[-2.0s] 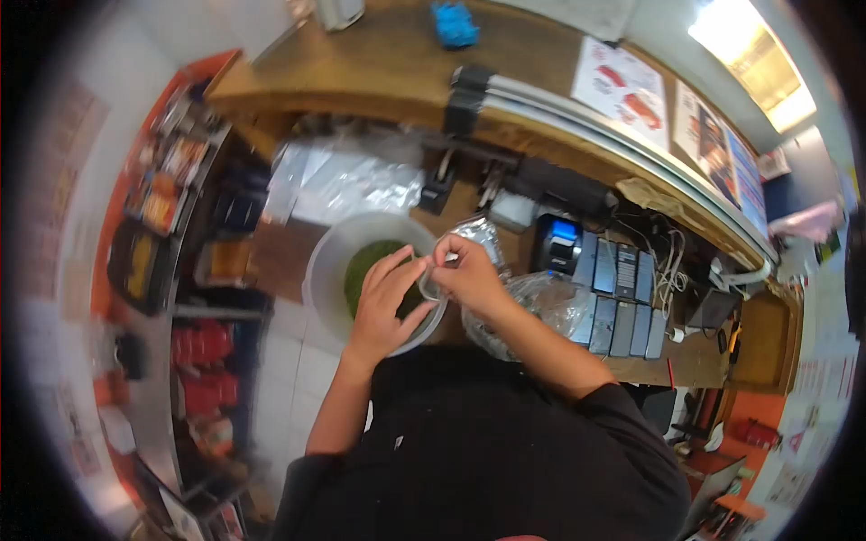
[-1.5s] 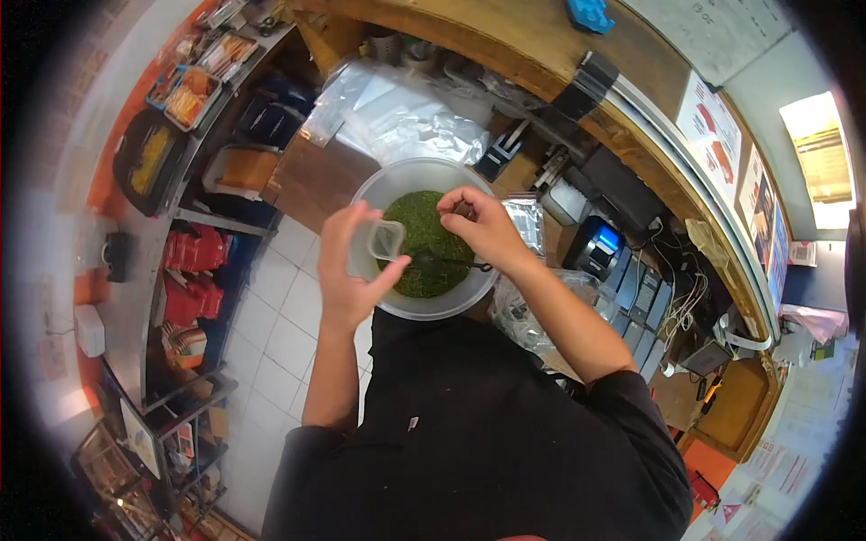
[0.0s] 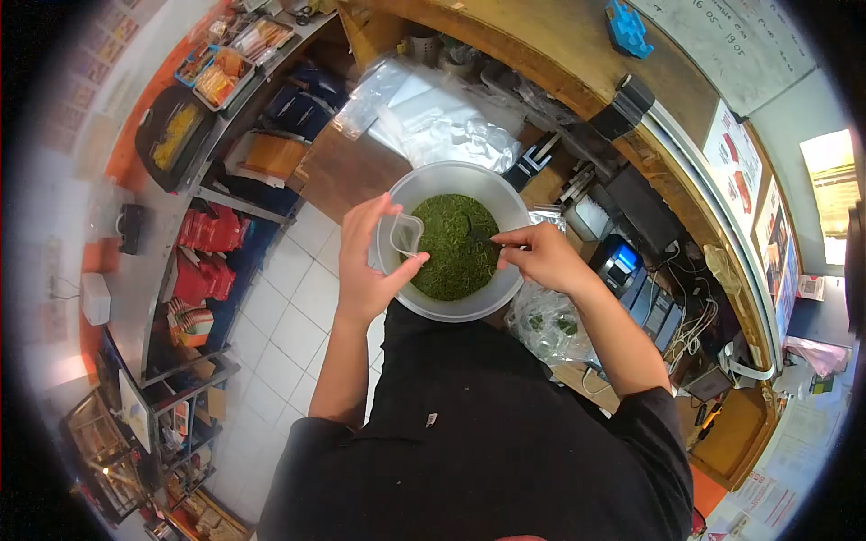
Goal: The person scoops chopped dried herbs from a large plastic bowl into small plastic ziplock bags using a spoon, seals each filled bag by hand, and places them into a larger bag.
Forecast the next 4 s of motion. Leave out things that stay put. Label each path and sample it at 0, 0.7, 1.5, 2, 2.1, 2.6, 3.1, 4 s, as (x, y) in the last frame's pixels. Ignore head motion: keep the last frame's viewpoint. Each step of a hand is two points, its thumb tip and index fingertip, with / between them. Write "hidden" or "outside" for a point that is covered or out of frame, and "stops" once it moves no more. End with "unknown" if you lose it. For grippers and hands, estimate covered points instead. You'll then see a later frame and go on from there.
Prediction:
black long-handled spoon: (492, 242) (505, 244) (436, 227) stops
small clear ziplock bag: (405, 235) (447, 225) (484, 259) (510, 292) (538, 308) hidden hidden hidden
small clear ziplock bag: hidden hidden hidden hidden hidden hidden (536, 220) (566, 246)
left hand: (420, 256)/(388, 194) (461, 239)/(426, 185) (462, 245)/(455, 216) (489, 279)/(492, 243) (512, 296)/(515, 246) (493, 252)/(490, 213) (466, 243)/(459, 209) (557, 247)/(557, 232)
right hand: (507, 255)/(495, 242) (511, 260)/(508, 237) (501, 240)/(498, 235) (511, 279)/(511, 276) (541, 298)/(540, 296) (563, 254)/(566, 247) (544, 214)/(551, 225) (578, 251)/(582, 244)

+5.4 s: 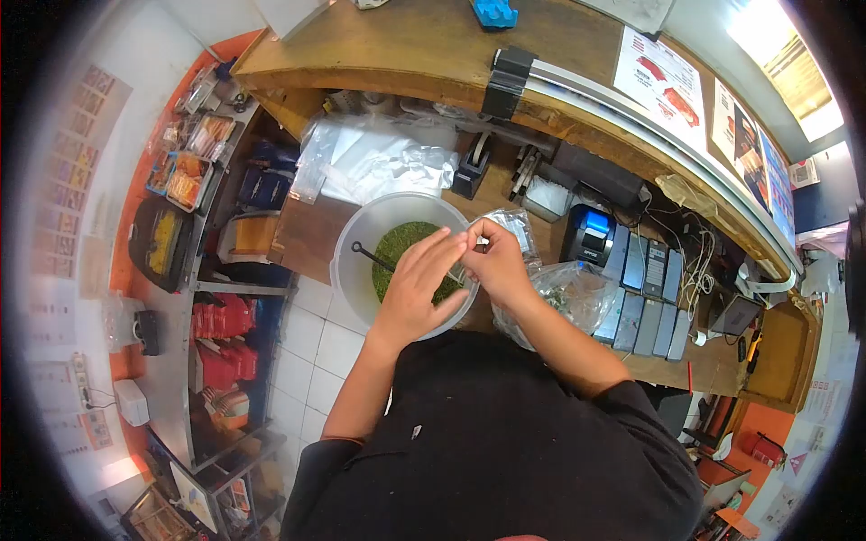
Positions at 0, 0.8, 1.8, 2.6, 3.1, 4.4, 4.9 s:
black long-handled spoon: (382, 262) (380, 265) (456, 221) (452, 252) hidden (422, 276) (422, 276)
small clear ziplock bag: (463, 266) (304, 296) (335, 277) (378, 255) (415, 268) (549, 304) hidden
left hand: (460, 284)/(459, 247) (323, 300)/(271, 274) (355, 288)/(305, 249) (399, 262)/(345, 228) (394, 269)/(371, 244) (425, 284)/(412, 249) (414, 277)/(403, 247)
right hand: (458, 253)/(470, 248) (386, 278)/(396, 268) (436, 222)/(432, 230) (446, 265)/(440, 245) (429, 247)/(426, 242) (564, 293)/(564, 283) (486, 231)/(497, 232)

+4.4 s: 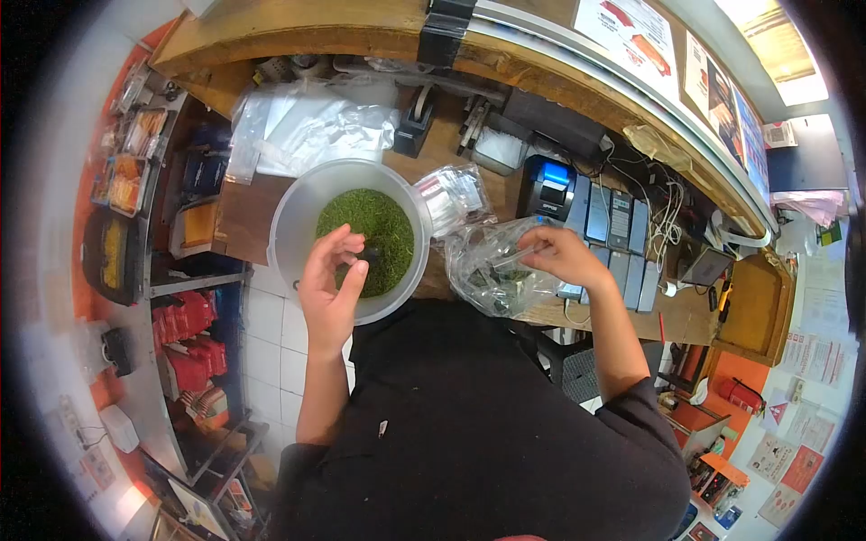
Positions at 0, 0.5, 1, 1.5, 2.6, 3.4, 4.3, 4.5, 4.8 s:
black long-handled spoon: (357, 260) (357, 260) (357, 260) (357, 260) (357, 260) hidden (362, 249) (348, 232) (381, 187)
small clear ziplock bag: hidden hidden (439, 189) (458, 209) (443, 232) (299, 270) (238, 298) (242, 298) (258, 287)
left hand: (365, 266)/(345, 227) (350, 260)/(334, 227) (365, 246)/(354, 216) (449, 227)/(446, 220) (434, 249)/(428, 260) (320, 282)/(275, 242) (263, 300)/(208, 279) (266, 301)/(211, 279) (285, 293)/(227, 265)
right hand: (524, 256)/(523, 245) (435, 190)/(447, 190) (456, 179)/(457, 181) (479, 214)/(478, 207) (433, 212)/(460, 202) (334, 252)/(326, 234) (355, 273)/(367, 274) (336, 246)/(342, 258) (365, 188)/(361, 202)

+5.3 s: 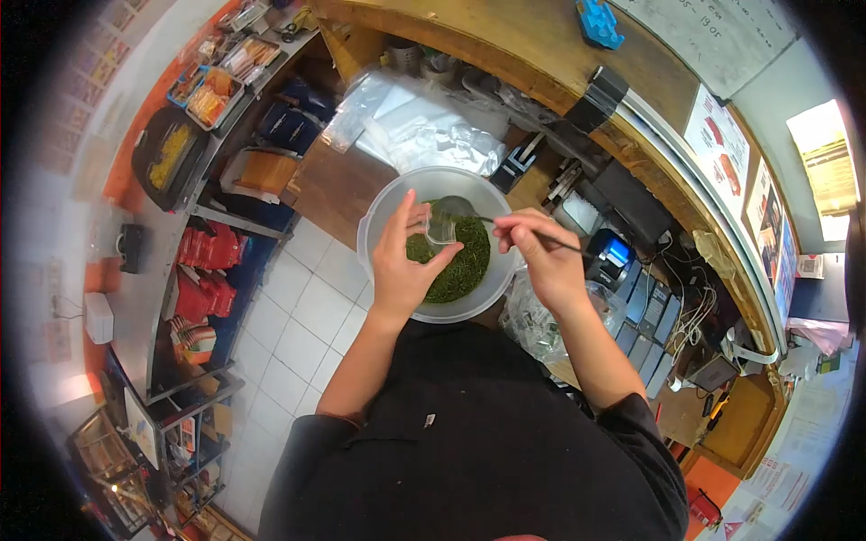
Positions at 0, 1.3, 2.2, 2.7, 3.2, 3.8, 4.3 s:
black long-handled spoon: (514, 229) hidden (406, 261) stops
small clear ziplock bag: (440, 230) (478, 260) (553, 317) hidden hidden hidden hidden
left hand: (459, 246)/(414, 190) (448, 243)/(439, 217) (515, 290)/(521, 257) (483, 248)/(483, 220) (464, 242)/(462, 216) (524, 256)/(535, 234) (524, 251)/(535, 228)
right hand: (514, 232)/(498, 223) (497, 234)/(495, 228) (568, 304)/(561, 298) (522, 231)/(528, 229) (524, 231)/(528, 235) (539, 250)/(541, 249) (543, 236)/(544, 234)

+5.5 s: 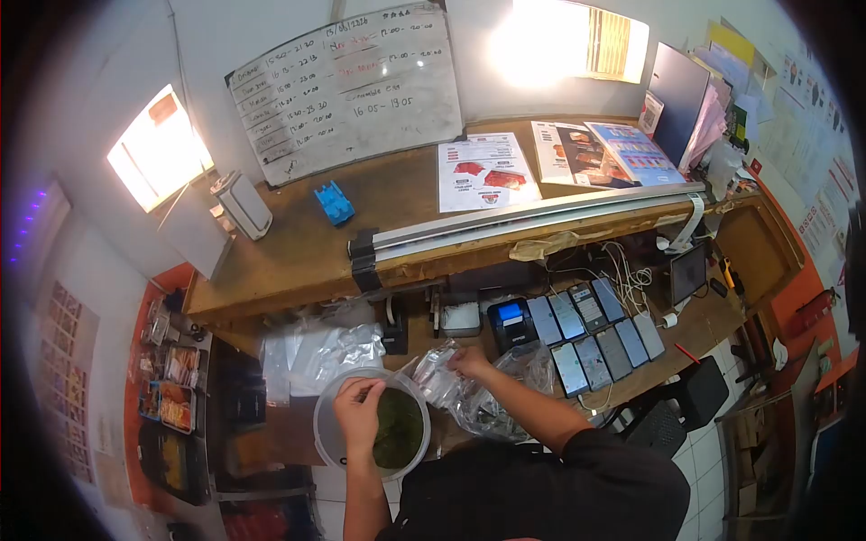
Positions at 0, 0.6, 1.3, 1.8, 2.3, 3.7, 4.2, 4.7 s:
black long-handled spoon: (365, 449) (365, 449) (365, 449) (365, 449) (347, 425) (383, 408) hidden hidden
small clear ziplock bag: (436, 368) (361, 406) (340, 418) (301, 435) (282, 450) (336, 419) (328, 419) (348, 427)
left hand: (382, 384)/(380, 380) (370, 426)/(368, 426) (336, 429)/(324, 430) (321, 445)/(285, 414) (300, 457)/(264, 433) (354, 427)/(313, 396) (346, 421)/(306, 397) (329, 422)/(322, 410)
right hand: (448, 364)/(451, 364) (370, 417)/(371, 417) (354, 420)/(361, 417) (349, 420)/(344, 412) (347, 427)/(348, 425) (369, 411)/(364, 404) (364, 423)/(358, 406) (355, 408)/(354, 405)

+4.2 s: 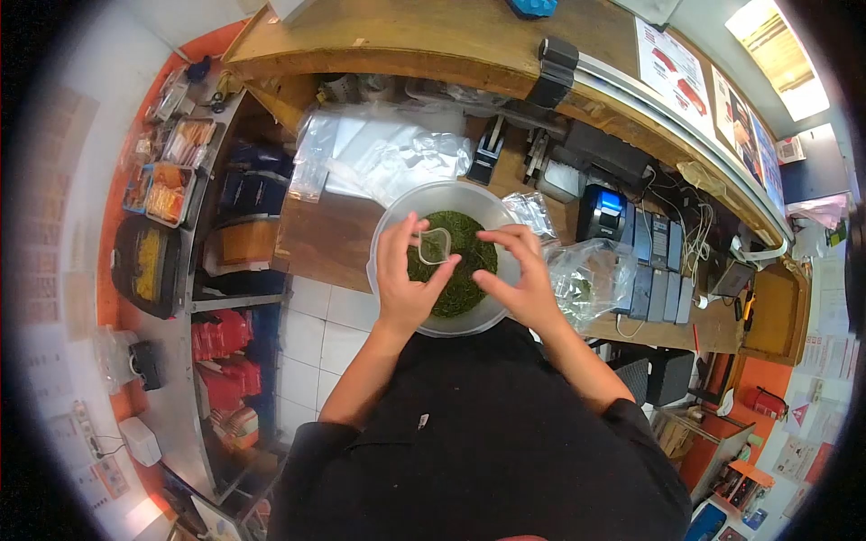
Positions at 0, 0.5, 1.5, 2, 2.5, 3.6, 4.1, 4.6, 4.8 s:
small clear ziplock bag: (433, 248) (459, 267) (574, 288) hidden hidden hidden hidden hidden hidden
small clear ziplock bag: hidden hidden hidden hidden (536, 208) (487, 248) (463, 236) (476, 258) (459, 267)
left hand: (452, 257)/(414, 208) (433, 253)/(429, 232) (481, 270)/(472, 223) (460, 260)/(448, 221) (490, 252)/(491, 220) (474, 268)/(470, 260) (464, 261)/(457, 262) (476, 271)/(478, 229) (461, 281)/(464, 233)
right hand: (484, 268)/(485, 242) (480, 243)/(475, 239) (580, 283)/(580, 283) (524, 212)/(527, 205) (552, 205)/(551, 200) (477, 263)/(489, 267) (471, 257)/(488, 252) (478, 252)/(490, 247) (465, 261)/(471, 251)

